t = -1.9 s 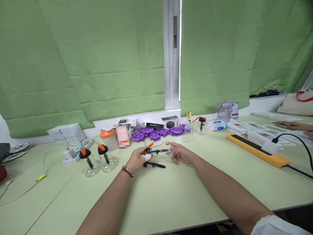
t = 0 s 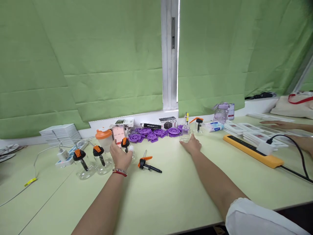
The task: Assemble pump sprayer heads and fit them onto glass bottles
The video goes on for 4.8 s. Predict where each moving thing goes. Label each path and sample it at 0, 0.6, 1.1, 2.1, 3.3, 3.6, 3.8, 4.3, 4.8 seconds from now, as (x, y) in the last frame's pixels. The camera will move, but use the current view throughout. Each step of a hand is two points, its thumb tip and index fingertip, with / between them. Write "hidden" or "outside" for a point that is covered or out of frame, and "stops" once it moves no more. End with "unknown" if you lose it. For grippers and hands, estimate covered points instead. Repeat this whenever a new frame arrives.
clear glass bottle: (185, 134) (185, 136) (176, 144) (163, 152) stops
black and orange sprayer head: (143, 163) (143, 162) (142, 153) (145, 155) stops
left hand: (131, 146)/(118, 138) (146, 169)/(149, 159) (149, 157)/(145, 148) (153, 161)/(150, 151) (152, 158)/(150, 150) stops
right hand: (181, 141)/(192, 134) (182, 141)/(190, 136) (182, 138)/(182, 137) (167, 143)/(167, 145) (167, 149)/(164, 146) (169, 141)/(165, 150) (168, 145)/(165, 147) (168, 148)/(164, 142) (168, 149)/(164, 143)

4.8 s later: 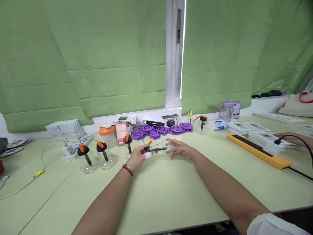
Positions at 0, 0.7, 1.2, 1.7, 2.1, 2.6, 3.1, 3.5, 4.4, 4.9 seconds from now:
right hand: (171, 147)/(167, 140) (170, 141)/(168, 150) (171, 139)/(167, 151) (170, 141)/(165, 146) (169, 143)/(167, 148) (168, 142)/(166, 148) (168, 144)/(165, 145) (170, 149)/(165, 141) (168, 144)/(165, 151) (168, 146)/(164, 147)

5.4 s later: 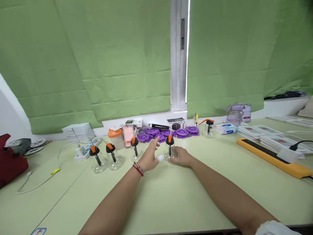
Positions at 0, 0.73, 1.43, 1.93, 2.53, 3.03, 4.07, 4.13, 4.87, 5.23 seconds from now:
clear glass bottle: (99, 164) (101, 162) (129, 158) (134, 159) (155, 148) (156, 144) (148, 172) (149, 174) (145, 177) (145, 176)
black and orange sprayer head: (94, 151) (98, 150) (128, 147) (132, 147) (153, 137) (154, 137) (148, 153) (149, 154) (144, 158) (144, 158)
glass bottle with sprayer head: (113, 157) (113, 157) (139, 167) (141, 165) (165, 149) (172, 141) (167, 138) stops
glass bottle with sprayer head: (136, 149) (136, 149) (146, 150) (148, 149) (166, 138) (175, 132) stops
clear glass bottle: (170, 152) (186, 139) stops
black and orange sprayer head: (170, 140) (185, 129) stops
left hand: (163, 155)/(159, 136) (107, 161)/(101, 151) (136, 160)/(134, 150) (144, 173)/(137, 148) (164, 158)/(151, 139) (161, 150)/(152, 138) (148, 151)/(152, 147) (148, 153)/(153, 149) (144, 150)/(149, 155) (144, 150)/(149, 154)
right hand: (169, 160)/(171, 150) (140, 163)/(148, 138) (146, 160)/(152, 146) (145, 172)/(154, 142) (165, 158)/(173, 137) (168, 151)/(178, 137) (165, 144)/(165, 149) (164, 143)/(165, 152) (161, 150)/(164, 155) (162, 148)/(164, 155)

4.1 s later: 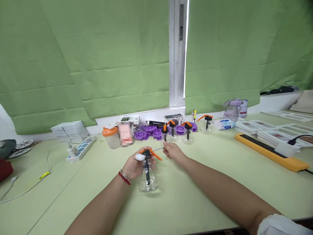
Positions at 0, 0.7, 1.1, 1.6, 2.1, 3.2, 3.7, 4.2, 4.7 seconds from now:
clear glass bottle: (148, 178) (144, 179) (144, 178) (143, 178) (142, 171) (142, 171) (143, 172) (144, 169) (161, 161)
black and orange sprayer head: (147, 155) (142, 158) (142, 158) (142, 158) (135, 154) (135, 154) (135, 154) (134, 153) (145, 154)
small brass nozzle tip: (164, 148) (162, 152) (162, 151) (162, 151) hidden (162, 159) (162, 159) (162, 159) hidden
left hand: (146, 153)/(151, 149) (142, 150)/(147, 155) (142, 150)/(147, 154) (142, 150)/(148, 154) (133, 148)/(139, 150) (134, 149)/(139, 151) (133, 148)/(139, 151) (133, 149)/(137, 148) (143, 149)/(146, 151)
right hand: (163, 141)/(164, 151) (160, 149)/(163, 154) (160, 147)/(163, 153) (160, 151)/(163, 152) (164, 158)/(162, 160) unknown

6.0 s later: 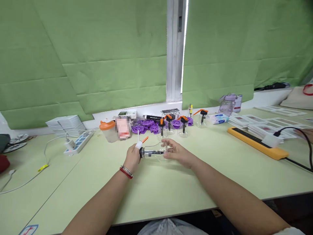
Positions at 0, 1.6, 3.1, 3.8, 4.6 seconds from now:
clear glass bottle: (157, 153) hidden (190, 141) stops
small black tube end piece: hidden (155, 150) (162, 150) (160, 155) (154, 154)
left hand: (142, 142)/(141, 151) (137, 149)/(137, 156) (148, 158)/(142, 144) (150, 155)/(146, 153) (149, 156)/(146, 154)

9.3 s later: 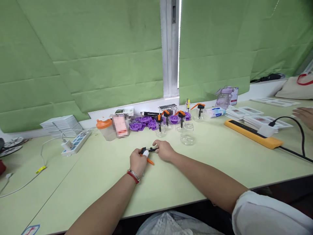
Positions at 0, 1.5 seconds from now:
black and orange sprayer head: (144, 151) (136, 150)
small black tube end piece: (154, 149) (169, 138)
left hand: (148, 152)/(145, 151) (162, 155)/(161, 148)
right hand: (157, 151)/(153, 146) (170, 141)/(172, 140)

